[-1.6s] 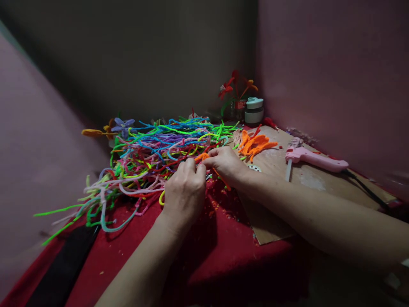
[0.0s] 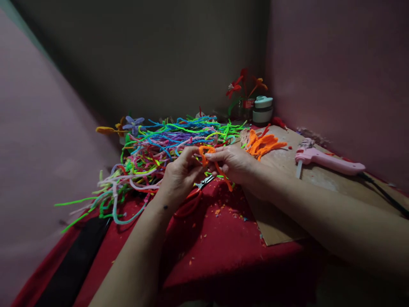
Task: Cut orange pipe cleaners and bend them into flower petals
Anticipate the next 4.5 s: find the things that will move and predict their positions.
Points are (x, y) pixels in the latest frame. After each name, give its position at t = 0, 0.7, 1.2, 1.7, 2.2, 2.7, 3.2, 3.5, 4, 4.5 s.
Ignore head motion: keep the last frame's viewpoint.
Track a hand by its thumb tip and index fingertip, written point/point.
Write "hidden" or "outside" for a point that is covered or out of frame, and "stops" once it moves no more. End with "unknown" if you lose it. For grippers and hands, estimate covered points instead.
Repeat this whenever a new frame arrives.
orange pipe cleaner: (206, 153) (209, 158) (209, 158) (206, 157) (194, 147) (197, 148) (200, 150) (201, 151) (207, 156) (207, 159)
left hand: (208, 170)/(206, 157) (209, 177)/(210, 174) (210, 168)/(209, 168) (202, 162)/(200, 168) (193, 157)/(191, 161) (199, 160)/(197, 165) (201, 163)/(202, 165) (205, 164)/(207, 167) (207, 160)/(201, 157) (204, 163)/(203, 164)

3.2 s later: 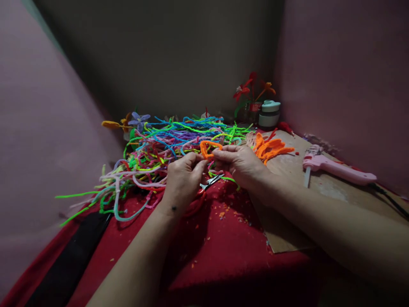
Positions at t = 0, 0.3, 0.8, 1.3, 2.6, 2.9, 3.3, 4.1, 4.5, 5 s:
orange pipe cleaner: (208, 149) (210, 151) (216, 156) (215, 159) (215, 158) (217, 159) (212, 152) (202, 172) (203, 170) (203, 168)
left hand: (208, 163)/(209, 165) (212, 164)/(214, 167) (216, 160)/(209, 157) (213, 163)/(210, 164) (219, 168)/(214, 168) (222, 170)/(219, 177) (218, 165)/(217, 171) (205, 161)/(204, 164) (205, 162)/(205, 163) (203, 162)/(203, 165)
right hand: (212, 153)/(217, 158) (211, 153)/(215, 157) (209, 152)/(214, 155) (210, 154)/(214, 157) (211, 153)/(217, 160) (215, 147)/(220, 157) (212, 150)/(215, 160) (198, 173)/(207, 185) (201, 177)/(209, 186) (202, 174)/(213, 185)

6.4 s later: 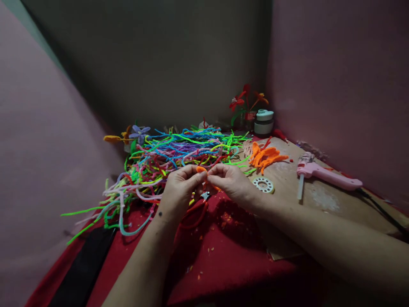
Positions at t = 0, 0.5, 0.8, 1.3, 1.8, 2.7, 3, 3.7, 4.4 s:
orange pipe cleaner: (201, 171) (204, 173) (205, 174) (206, 176) (207, 175) (205, 186) (205, 187) (205, 190) (206, 191)
left hand: (209, 173)/(207, 176) (217, 175)/(208, 180) (212, 178)/(207, 180) (212, 177)/(210, 182) (214, 177)/(210, 177) (207, 178)/(204, 181) (206, 176)/(204, 178) (208, 179)/(204, 184) (209, 182)/(203, 190)
right hand: (207, 179)/(210, 181) (212, 182)/(207, 186) (210, 180)/(209, 185) (210, 186)/(213, 183) (211, 186)/(208, 193) (209, 185)/(213, 188) (208, 187)/(211, 187) (208, 193)/(212, 190) (205, 198)/(211, 199)

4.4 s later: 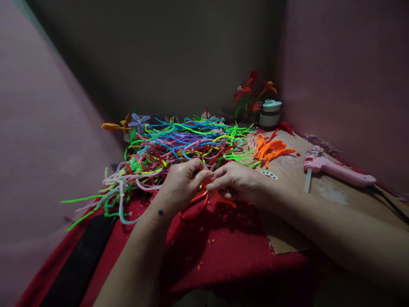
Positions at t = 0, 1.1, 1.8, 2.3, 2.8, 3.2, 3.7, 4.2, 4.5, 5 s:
orange pipe cleaner: (208, 182) (210, 168) (208, 169) (208, 175) (213, 165) (219, 160) (221, 156) (230, 149) (223, 154) (214, 168)
left hand: (211, 173)/(204, 181) (207, 177)/(209, 184) (211, 168)/(210, 169) (212, 165)/(205, 175) (212, 174)/(208, 180) (201, 168)/(198, 173) (227, 172)/(220, 180) (223, 181)/(215, 186) (197, 151)/(194, 156) (217, 157)/(216, 160)
right hand: (207, 190)/(213, 190) (207, 172)/(213, 178) (208, 177)/(215, 185) (208, 179)/(216, 188) (212, 171)/(220, 176) (215, 162)/(221, 167) (215, 160)/(224, 164) (224, 148)/(230, 153) (218, 155)/(224, 160) (212, 171)/(221, 176)

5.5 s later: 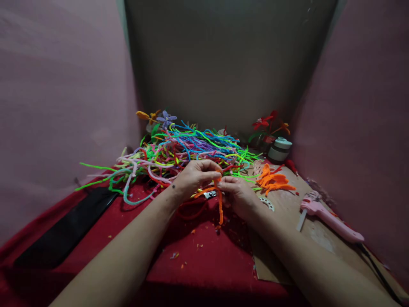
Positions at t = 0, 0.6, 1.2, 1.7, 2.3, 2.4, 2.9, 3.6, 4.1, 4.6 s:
left hand: (221, 176)/(221, 177) (220, 179)/(217, 183) (220, 179)/(217, 183) (217, 182)/(215, 189) (220, 177)/(215, 185) (218, 179)/(214, 186) (221, 179)/(216, 184) (219, 179)/(214, 187) (223, 176)/(219, 182) (221, 183)/(218, 187)
right hand: (216, 185)/(221, 189) (212, 192)/(216, 197) (213, 187)/(219, 195) (213, 190)/(223, 198) (212, 187)/(220, 196) (212, 188)/(220, 197) (214, 187)/(220, 194) (216, 188)/(221, 193) (217, 186)/(220, 192) (220, 178)/(221, 182)

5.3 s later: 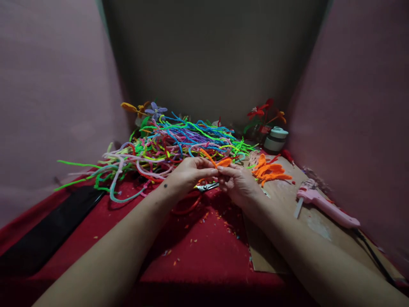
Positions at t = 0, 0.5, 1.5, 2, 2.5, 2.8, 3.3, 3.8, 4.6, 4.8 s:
left hand: (219, 172)/(217, 172) (216, 176)/(218, 178) (213, 175)/(212, 182) (215, 174)/(214, 181) (215, 173)/(211, 180) (208, 173)/(207, 177) (213, 168)/(213, 168) (218, 174)/(217, 179) (211, 178)/(210, 183) (213, 174)/(211, 179)
right hand: (218, 169)/(222, 170) (217, 164)/(216, 171) (216, 166)/(214, 171) (217, 165)/(217, 171) (216, 167)/(219, 173) (221, 165)/(224, 174) (214, 171)/(215, 173) (215, 173)/(219, 180) (215, 172)/(212, 176) (215, 172)/(219, 181)

